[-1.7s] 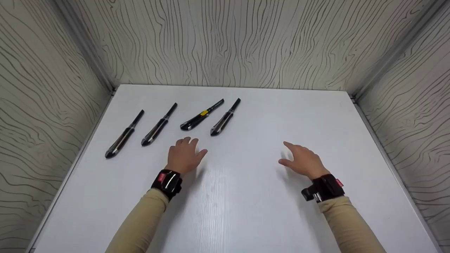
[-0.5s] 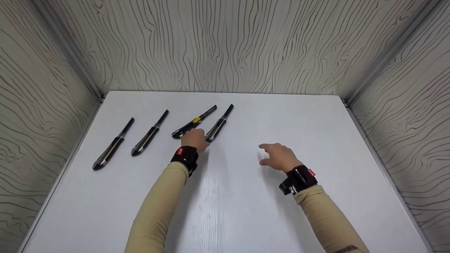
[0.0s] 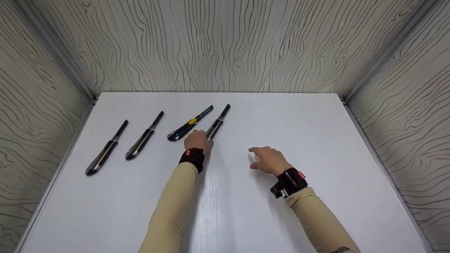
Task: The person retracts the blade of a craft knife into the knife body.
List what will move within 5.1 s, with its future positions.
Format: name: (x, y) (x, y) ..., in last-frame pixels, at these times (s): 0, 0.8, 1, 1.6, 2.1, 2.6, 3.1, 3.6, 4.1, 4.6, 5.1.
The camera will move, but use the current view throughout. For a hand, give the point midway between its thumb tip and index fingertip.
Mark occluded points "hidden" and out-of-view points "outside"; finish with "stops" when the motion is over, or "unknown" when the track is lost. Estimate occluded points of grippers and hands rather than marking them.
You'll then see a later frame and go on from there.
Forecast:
silver and black craft knife: (215, 126) (216, 125) (217, 124) (221, 131) (229, 145) (232, 148) (233, 149) (234, 153) stops
left hand: (213, 148) (213, 146) (214, 146) (217, 156) (226, 169) (230, 175) (231, 176) (234, 177) (242, 177) stops
right hand: (255, 164) (250, 167) (248, 168) (244, 168) (240, 160) (237, 155) (238, 157) (239, 158) (242, 154) stops

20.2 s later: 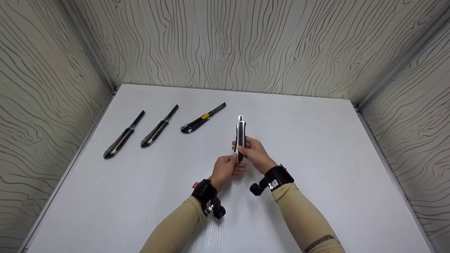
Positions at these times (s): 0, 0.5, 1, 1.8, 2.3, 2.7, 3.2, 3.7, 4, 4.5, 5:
silver and black craft knife: (240, 138) (242, 139) (248, 142) (266, 142) (280, 144) (290, 147) (296, 151) (296, 155) stops
left hand: (245, 164) (246, 165) (253, 167) (268, 169) (282, 171) (292, 172) (292, 174) (284, 173) (282, 173) (278, 172) (254, 157)
right hand: (243, 149) (244, 151) (251, 153) (270, 152) (285, 154) (295, 157) (301, 162) (301, 164) (302, 164) (306, 164) (293, 154)

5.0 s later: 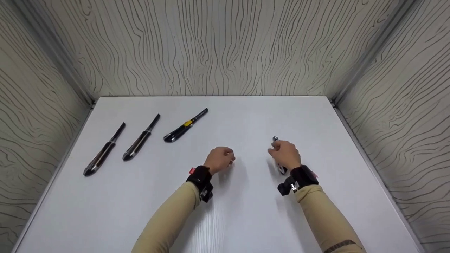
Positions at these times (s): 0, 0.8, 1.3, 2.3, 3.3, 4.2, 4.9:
black craft knife with yellow slider: (185, 126) (185, 126) (184, 126) (184, 126) (197, 124) (229, 136) (235, 140)
left hand: (238, 159) (181, 150) (174, 144) (179, 144) (193, 144) (225, 159) (231, 164)
right hand: (276, 153) (223, 157) (211, 155) (215, 155) (223, 153) (238, 142) (240, 144)

